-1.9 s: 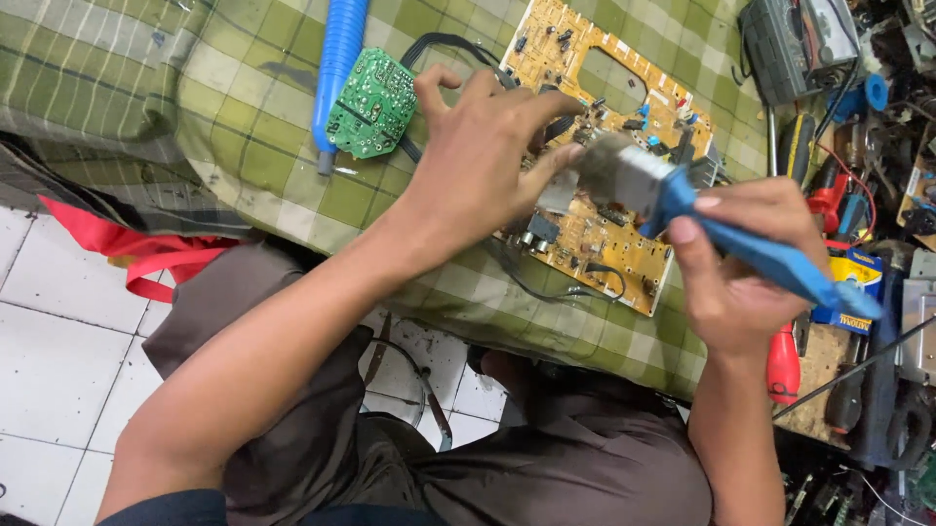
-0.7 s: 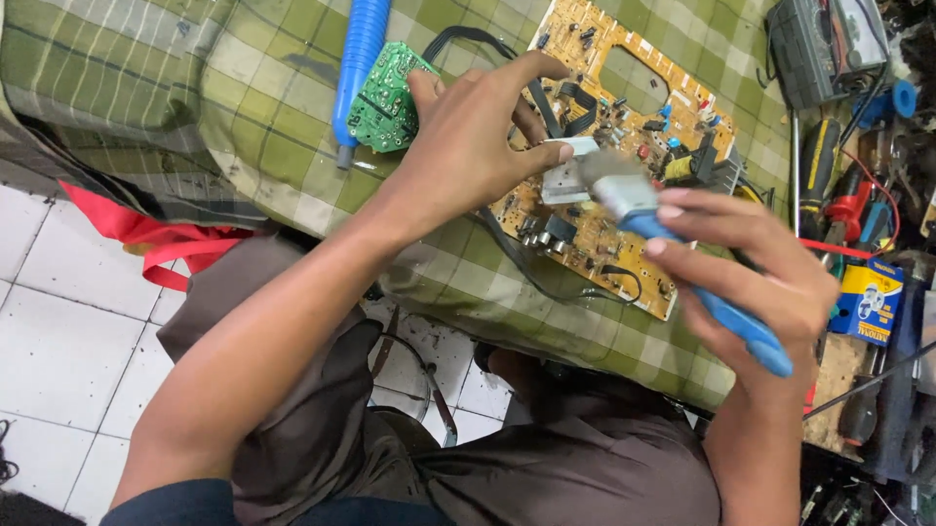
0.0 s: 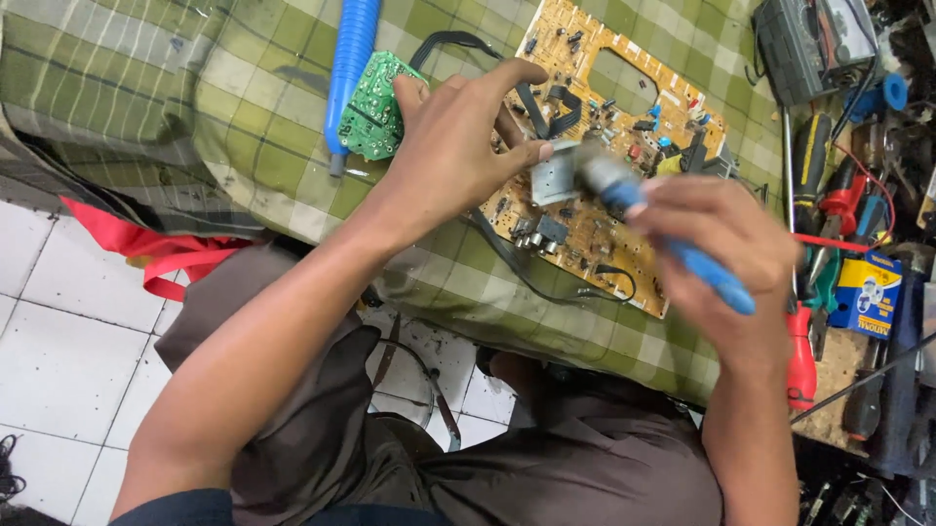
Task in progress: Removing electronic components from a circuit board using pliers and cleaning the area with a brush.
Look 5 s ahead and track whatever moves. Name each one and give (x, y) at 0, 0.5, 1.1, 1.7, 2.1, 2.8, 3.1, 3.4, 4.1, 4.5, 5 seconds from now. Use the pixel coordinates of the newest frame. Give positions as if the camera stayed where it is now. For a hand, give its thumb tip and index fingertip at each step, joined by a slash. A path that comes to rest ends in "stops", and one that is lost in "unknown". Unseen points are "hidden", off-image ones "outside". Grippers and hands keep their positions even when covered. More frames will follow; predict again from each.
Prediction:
blue-handled paintbrush: (654, 222) (826, 167) (894, 244) (697, 350) (736, 364) (757, 373) (761, 365) (764, 333) (756, 305) (765, 345) (739, 307)
left hand: (555, 165)/(545, 82) (566, 168)/(563, 71) (616, 182)/(604, 129) (619, 207)/(609, 174) (592, 295)/(598, 248) (444, 437)/(439, 415) (434, 425)/(413, 414) (438, 433)/(406, 424) (429, 364)/(414, 361) (508, 395)/(494, 395) (610, 283)/(630, 203)
right hand: (650, 215)/(639, 222) (804, 152)/(828, 139) (903, 223)/outside (678, 349)/(675, 340) (715, 363)/(718, 348) (737, 366)/(738, 361) (742, 356)/(743, 347) (740, 327)/(740, 317) (734, 299)/(737, 295) (748, 340)/(745, 327) (655, 334)/(711, 332)

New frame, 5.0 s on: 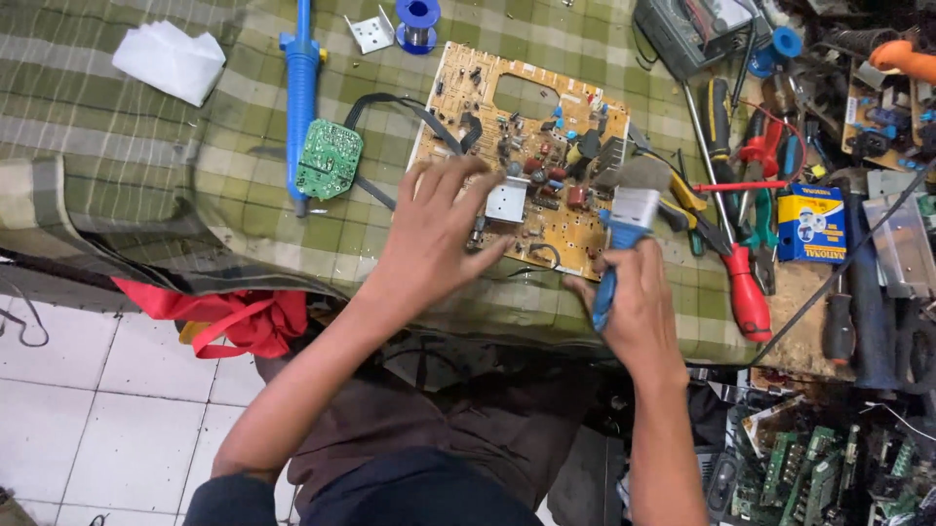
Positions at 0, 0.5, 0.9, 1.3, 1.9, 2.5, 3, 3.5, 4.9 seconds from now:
blue-handled paintbrush: (624, 241) (616, 204) (653, 234) (638, 246) (628, 135) (608, 287) (604, 121) (606, 122) (617, 140)
silver aluminium heat sink: (506, 200) (509, 183) (481, 187) (452, 149) (500, 68) (493, 190) (546, 188) stops
large orange circuit board: (519, 158) (519, 158) (507, 143) (497, 135) (508, 54) stops
small green circuit board: (328, 159) (328, 159) (328, 159) (292, 132) (303, 103) stops
left hand: (509, 242)/(500, 175) (521, 201)/(498, 152) (476, 191)/(463, 151) (415, 151)/(422, 113) (506, 83)/(470, 24) (489, 214)/(497, 150) (539, 199)/(573, 108) (529, 174)/(566, 112) (531, 182)/(568, 108)
right hand: (568, 280)/(607, 266) (569, 248)/(601, 231) (596, 243)/(627, 245) (581, 253)/(622, 257) (597, 143)/(606, 143) (592, 293)/(590, 285) (588, 111)/(594, 112) (588, 117)/(587, 120) (602, 143)/(601, 150)

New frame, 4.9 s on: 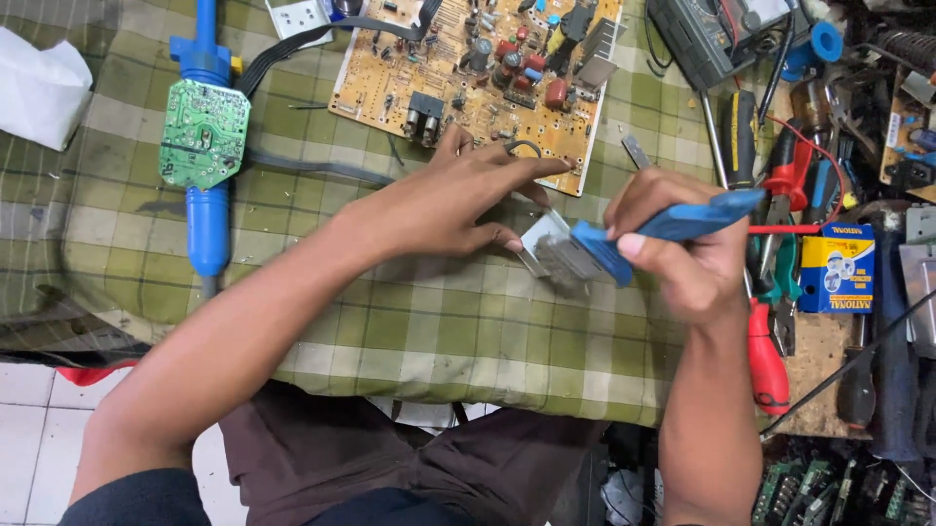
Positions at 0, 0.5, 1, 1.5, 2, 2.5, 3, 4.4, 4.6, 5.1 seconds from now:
blue-handled paintbrush: (643, 237) (635, 219) (635, 225) (638, 235) (644, 235) (650, 231) (646, 227) (690, 212) (722, 197) (717, 196)
silver aluminium heat sink: (543, 244) (539, 238) (536, 230) (544, 224) (544, 224) (545, 225) (537, 225) (529, 230) (548, 238) (553, 242)
left hand: (520, 254)/(571, 162) (553, 275)/(515, 190) (523, 265)/(517, 196) (524, 261)/(518, 193) (520, 262)/(512, 199) (528, 262)/(514, 198) (527, 263)/(524, 192) (523, 267)/(524, 201) (523, 267)/(520, 212) (534, 307)/(539, 213)
right hand: (623, 243)/(619, 242) (612, 215)/(611, 216) (611, 221)/(613, 224) (617, 226)/(616, 230) (621, 221)/(628, 226) (618, 220)/(635, 232) (616, 213)/(628, 223) (677, 205)/(685, 207) (702, 181)/(717, 193) (701, 174)/(709, 179)

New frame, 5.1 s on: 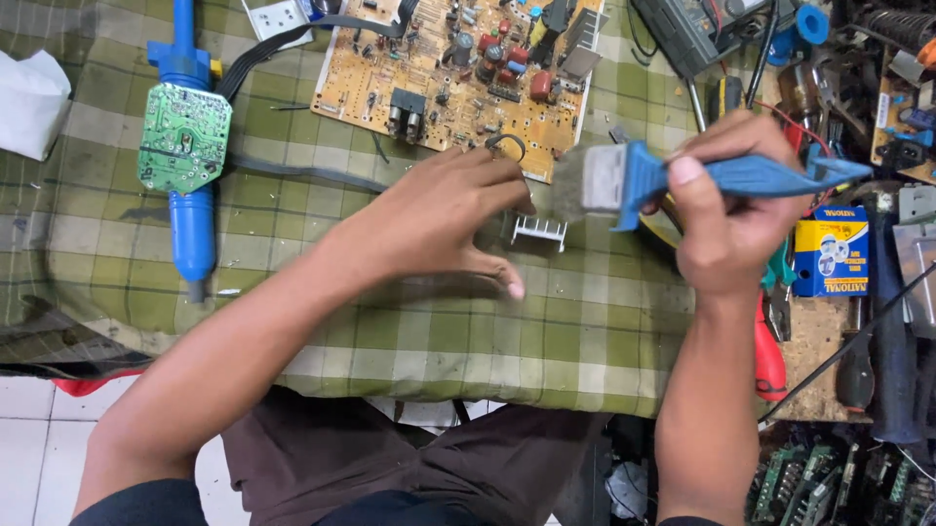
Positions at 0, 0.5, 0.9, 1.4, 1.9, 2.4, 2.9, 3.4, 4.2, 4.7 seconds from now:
blue-handled paintbrush: (699, 178) (693, 187) (650, 205) (646, 199) (616, 212) (645, 194) (645, 201) (681, 187) (660, 173) (704, 163)
silver aluminium heat sink: (540, 232) (532, 236) (527, 234) (514, 225) (509, 226) (513, 223) (516, 221) (521, 215) (516, 205) (500, 247)
left hand: (522, 299)/(525, 204) (542, 285)/(509, 214) (539, 264)/(499, 206) (535, 253)/(492, 193) (525, 250)/(483, 200) (522, 255)/(482, 198) (520, 254)/(494, 189) (527, 250)/(505, 167) (519, 250)/(527, 111) (533, 233)/(522, 187)
right hand: (682, 157)/(691, 162) (681, 167)/(686, 176) (629, 195)/(634, 206) (631, 193)/(634, 199) (587, 206)/(593, 215) (630, 181)/(638, 194) (623, 193)/(633, 202) (673, 168)/(673, 181) (639, 158)/(652, 165) (702, 146)/(710, 152)

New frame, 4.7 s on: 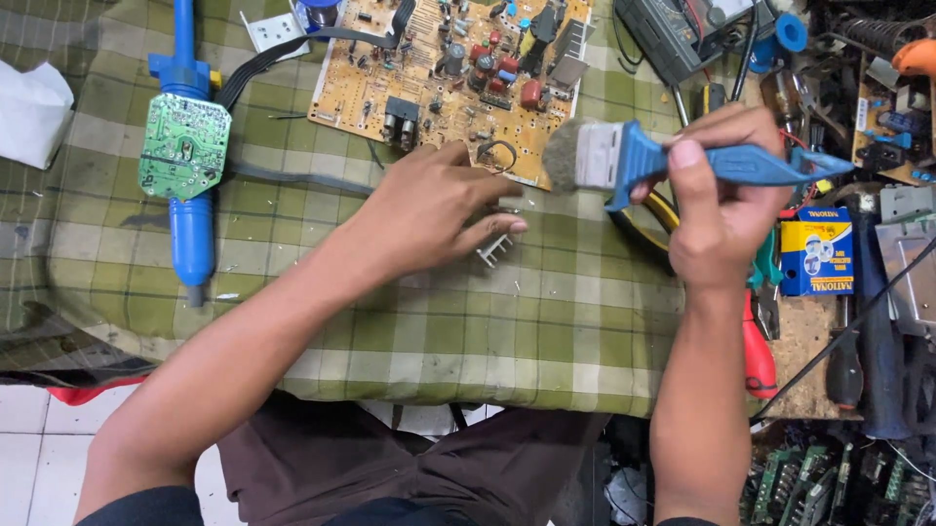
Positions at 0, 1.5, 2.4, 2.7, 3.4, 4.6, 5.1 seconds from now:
blue-handled paintbrush: (684, 161) (684, 182) (626, 199) (631, 198) (611, 198) (575, 234) (561, 220)
silver aluminium heat sink: (494, 247) (504, 232) (491, 217) (476, 212) (474, 233) (478, 230) (460, 234)
left hand: (525, 231)/(515, 189) (511, 211)/(496, 188) (465, 229)/(503, 186) (455, 231)/(478, 179) (457, 273)/(444, 193) (446, 271)/(457, 195) (444, 266)/(455, 192)
right hand: (681, 144)/(690, 151) (689, 161)/(693, 165) (610, 187)/(619, 197) (623, 186)/(637, 188) (587, 192)/(599, 188) (537, 238)/(547, 232) (524, 219)/(542, 218)

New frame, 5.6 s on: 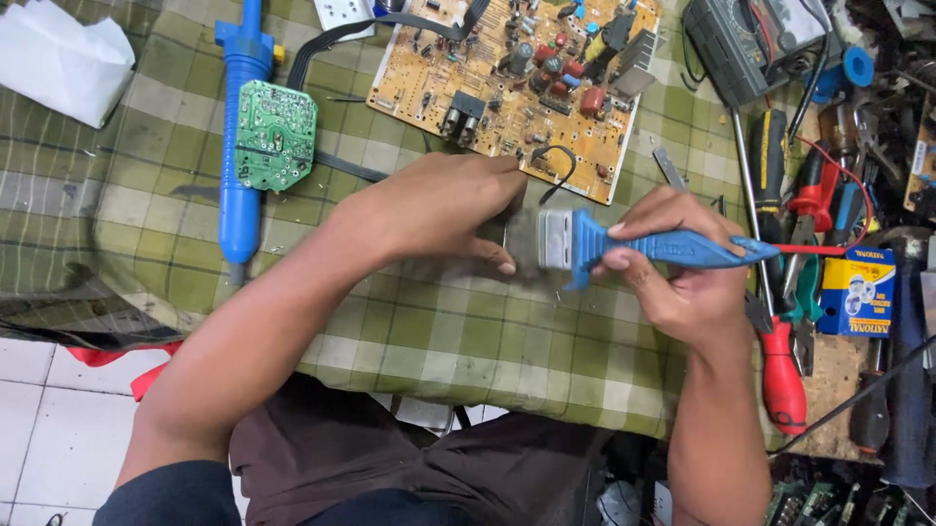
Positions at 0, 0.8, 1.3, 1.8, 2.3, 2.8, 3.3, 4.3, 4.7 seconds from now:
blue-handled paintbrush: (632, 245) (653, 249) (736, 231) (668, 228) (777, 227) (753, 244) (643, 257) (764, 226) (698, 214)
silver aluminium heat sink: (523, 237) (533, 229) (549, 235) (558, 294) (571, 275) (551, 251) (536, 260) (566, 251) (566, 251)
left hand: (496, 271)/(511, 200) (508, 266)/(493, 206) (535, 248)/(509, 213) (546, 301)/(559, 231) (592, 295)/(557, 238) (551, 294)/(556, 210) (527, 313)/(542, 223) (524, 262)/(611, 169) (583, 312)/(601, 155)
right hand: (597, 249)/(614, 244) (624, 249)/(631, 236) (744, 227)/(723, 212) (641, 230)/(644, 223) (793, 222)/(779, 200) (739, 234)/(741, 219) (596, 282)/(636, 248) (755, 213)/(767, 204) (678, 211)/(690, 179)

